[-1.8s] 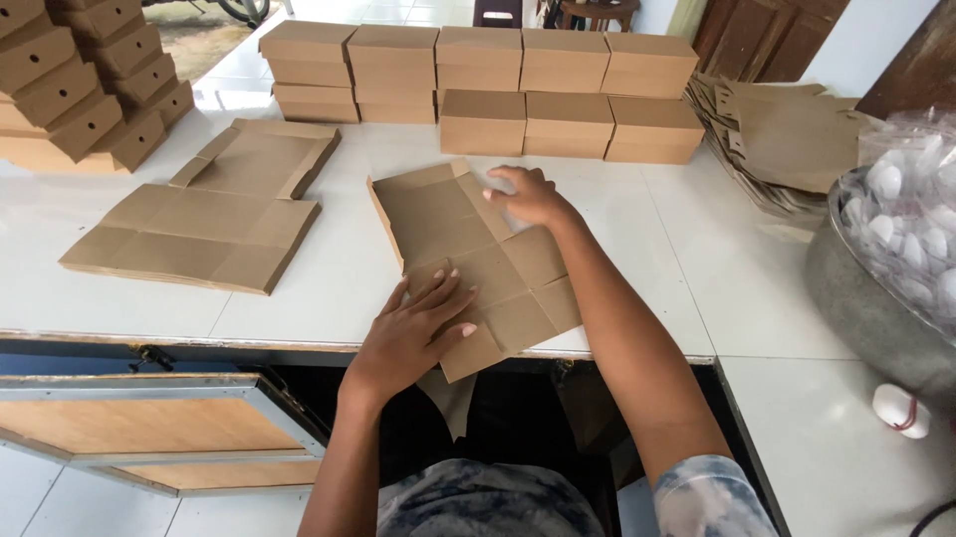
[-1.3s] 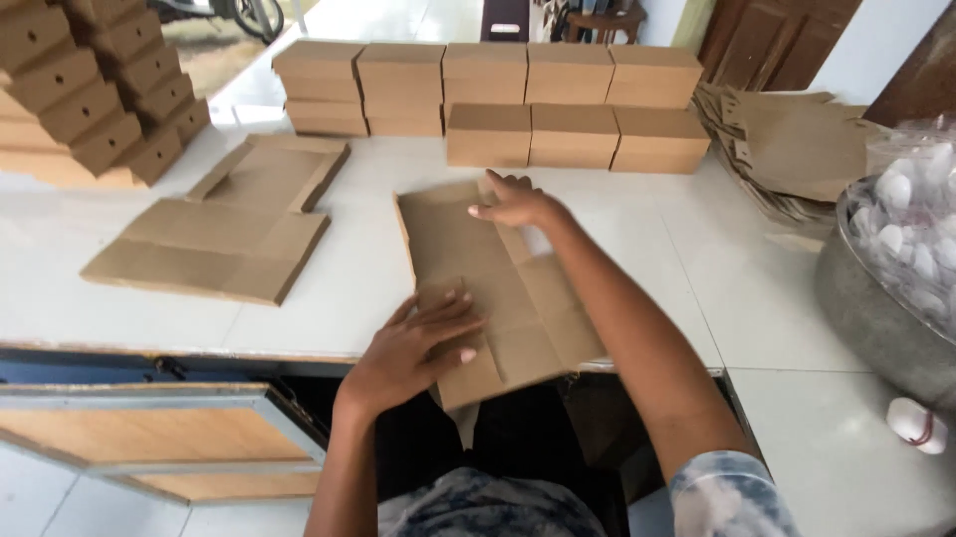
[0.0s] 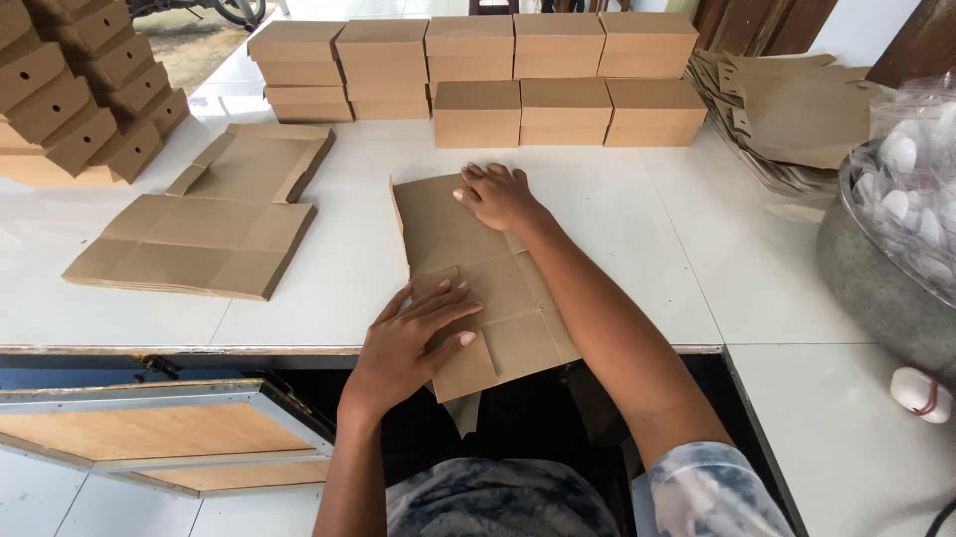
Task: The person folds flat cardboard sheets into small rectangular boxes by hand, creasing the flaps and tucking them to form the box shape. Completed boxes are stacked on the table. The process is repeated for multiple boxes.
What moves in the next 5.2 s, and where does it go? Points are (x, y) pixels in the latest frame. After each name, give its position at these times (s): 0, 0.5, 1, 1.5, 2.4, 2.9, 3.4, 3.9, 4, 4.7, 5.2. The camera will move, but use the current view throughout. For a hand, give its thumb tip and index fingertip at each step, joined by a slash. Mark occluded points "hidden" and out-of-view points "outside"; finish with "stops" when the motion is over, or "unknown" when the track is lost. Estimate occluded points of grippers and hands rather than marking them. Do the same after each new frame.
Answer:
right hand: (455, 189)/(462, 171) (460, 191)/(463, 172) (487, 159)/(480, 148) (488, 177)/(472, 160) (446, 195)/(463, 173) (437, 220)/(463, 195) (465, 175)/(465, 182) (483, 183)/(504, 202) (478, 180)/(496, 204) (461, 192)/(462, 177) (428, 205)/(444, 183)

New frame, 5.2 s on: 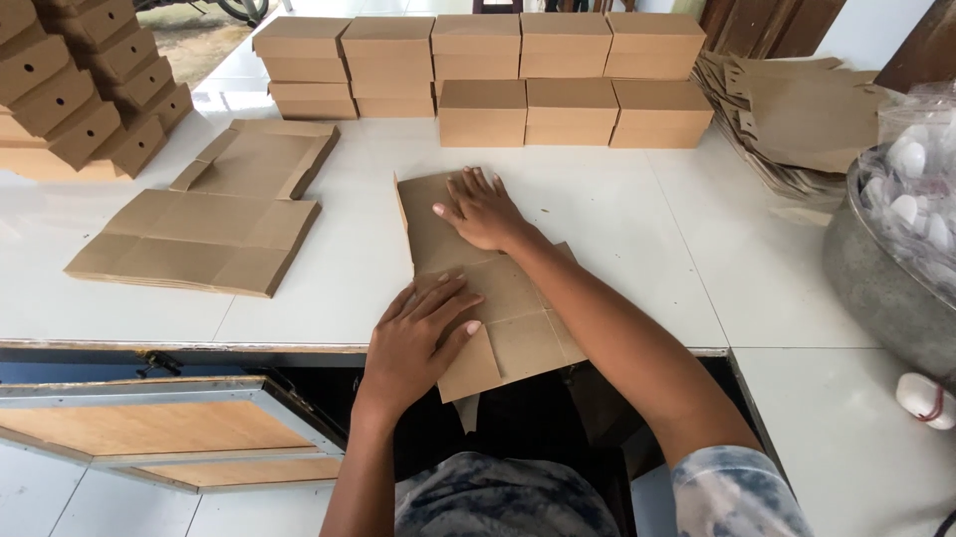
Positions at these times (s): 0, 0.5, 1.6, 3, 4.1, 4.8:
brown cardboard folding box: (484, 277) (486, 279) (484, 276) (461, 259) (453, 261) (458, 270)
left hand: (479, 320)/(483, 298) (477, 314)/(479, 294) (474, 309)/(473, 289) (444, 282)/(450, 268) (445, 281)/(447, 273) (449, 292)/(455, 276)
right hand: (432, 205)/(448, 183) (423, 216)/(441, 190) (472, 162)/(480, 163) (452, 148)/(477, 139) (413, 247)/(412, 229) (517, 353)/(519, 279)

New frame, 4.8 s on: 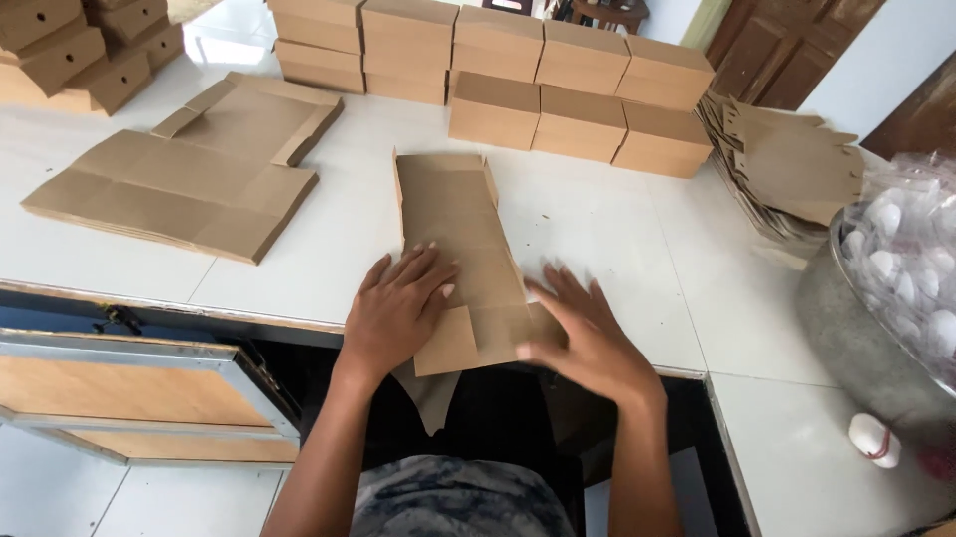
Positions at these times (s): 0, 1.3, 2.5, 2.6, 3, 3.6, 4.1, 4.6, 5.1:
brown cardboard folding box: (463, 264) (458, 262) (464, 261) (463, 261) (463, 255) (465, 229) (472, 214) (451, 200) (411, 198)
left hand: (452, 285)/(457, 270) (453, 282)/(459, 271) (469, 373)/(440, 269) (473, 378)/(441, 270) (464, 341)/(451, 254) (455, 267)/(444, 233) (404, 228)/(420, 171) (399, 214)/(416, 185) (334, 192)/(350, 136)
right hand: (514, 355)/(522, 281) (467, 335)/(479, 278) (500, 356)/(505, 310) (498, 354)/(505, 297) (502, 297)/(502, 260) (525, 258)/(535, 271) (519, 231)/(524, 187) (498, 195)/(486, 165) (458, 199)/(459, 151)

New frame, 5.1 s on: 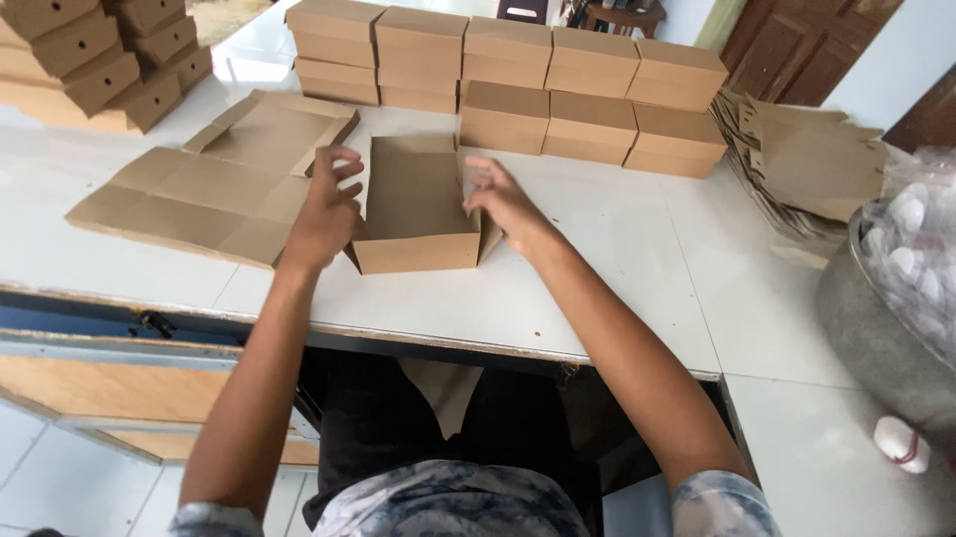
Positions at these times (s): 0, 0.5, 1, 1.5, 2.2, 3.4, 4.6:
brown cardboard folding box: (418, 206) (422, 195) (463, 138) (489, 170) (484, 186) (473, 172) (458, 160)
left hand: (344, 202)/(357, 148) (362, 218)/(334, 147) (431, 170)/(420, 117) (446, 147)/(446, 128) (447, 160)/(435, 160) (418, 118)/(429, 122) (409, 109)/(399, 83)
right hand: (465, 206)/(466, 159) (471, 203)/(476, 155) (504, 174)/(507, 133) (530, 157)/(525, 155) (522, 157)/(507, 142) (532, 130)/(538, 102) (511, 182)/(507, 139)

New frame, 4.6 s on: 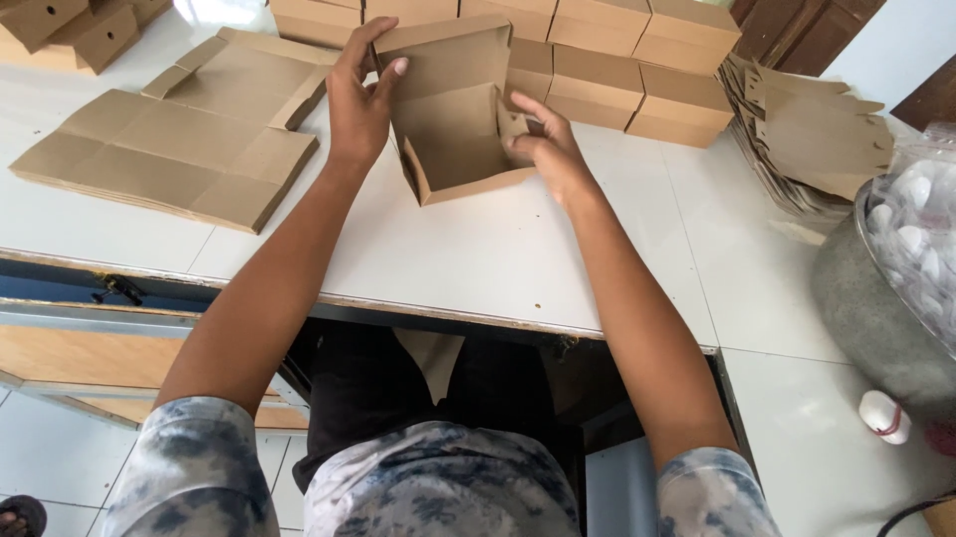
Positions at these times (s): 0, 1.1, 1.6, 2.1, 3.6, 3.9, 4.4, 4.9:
brown cardboard folding box: (457, 116) (487, 139) (485, 129) (495, 125) (468, 123) stops
left hand: (407, 54)/(396, 23) (450, 104)/(451, 106) (430, 86)/(434, 116) (437, 95)/(442, 123) (436, 135)/(436, 87) stops
right hand: (512, 143)/(510, 95) (540, 101)/(538, 105) (546, 103)/(535, 119) (565, 103)/(547, 104) (530, 122)/(515, 87) (531, 125)/(519, 91) (539, 123)/(522, 93) (530, 139)/(515, 108)

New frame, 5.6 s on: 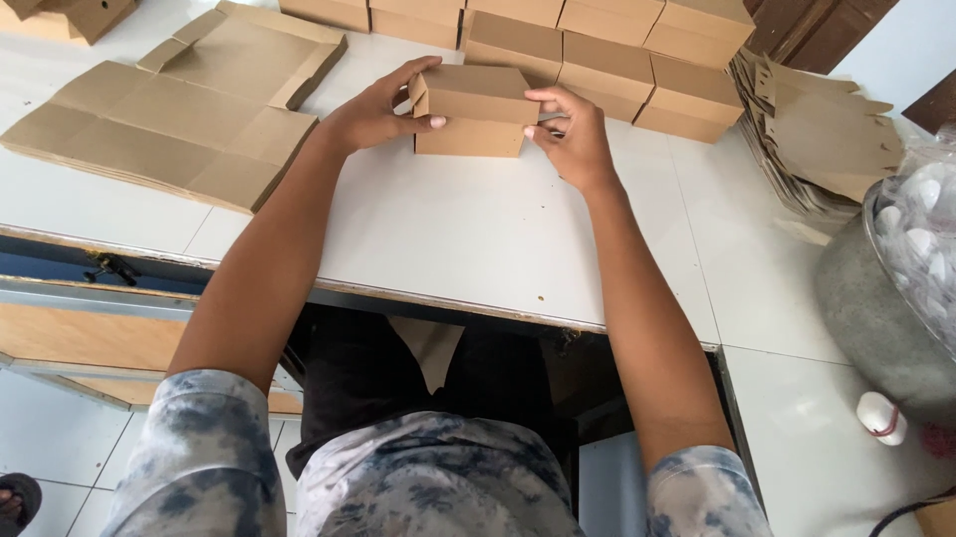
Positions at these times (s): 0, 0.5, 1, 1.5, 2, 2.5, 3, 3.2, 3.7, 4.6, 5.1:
brown cardboard folding box: (472, 112) (485, 113) (484, 110) (487, 109) (484, 106) (473, 101) (429, 87) (430, 85) (430, 87) (388, 58) (411, 46)
left hand: (440, 122)/(443, 62) (437, 132)/(446, 61) (436, 129)/(435, 66) (444, 122)/(437, 96) (435, 122)/(450, 88) (420, 105)/(433, 76) (361, 89)/(387, 64) (351, 83)/(384, 63) (398, 86)/(415, 41) (342, 60)/(369, 55) (366, 57)/(400, 25)
right hand: (529, 131)/(525, 96) (544, 125)/(537, 96) (538, 129)/(537, 104) (539, 131)/(537, 108) (537, 123)/(532, 107) (525, 123)/(518, 104) (481, 161)/(486, 82) (479, 161)/(484, 80) (500, 139)/(508, 93) (501, 144)/(498, 115) (500, 151)/(491, 123)

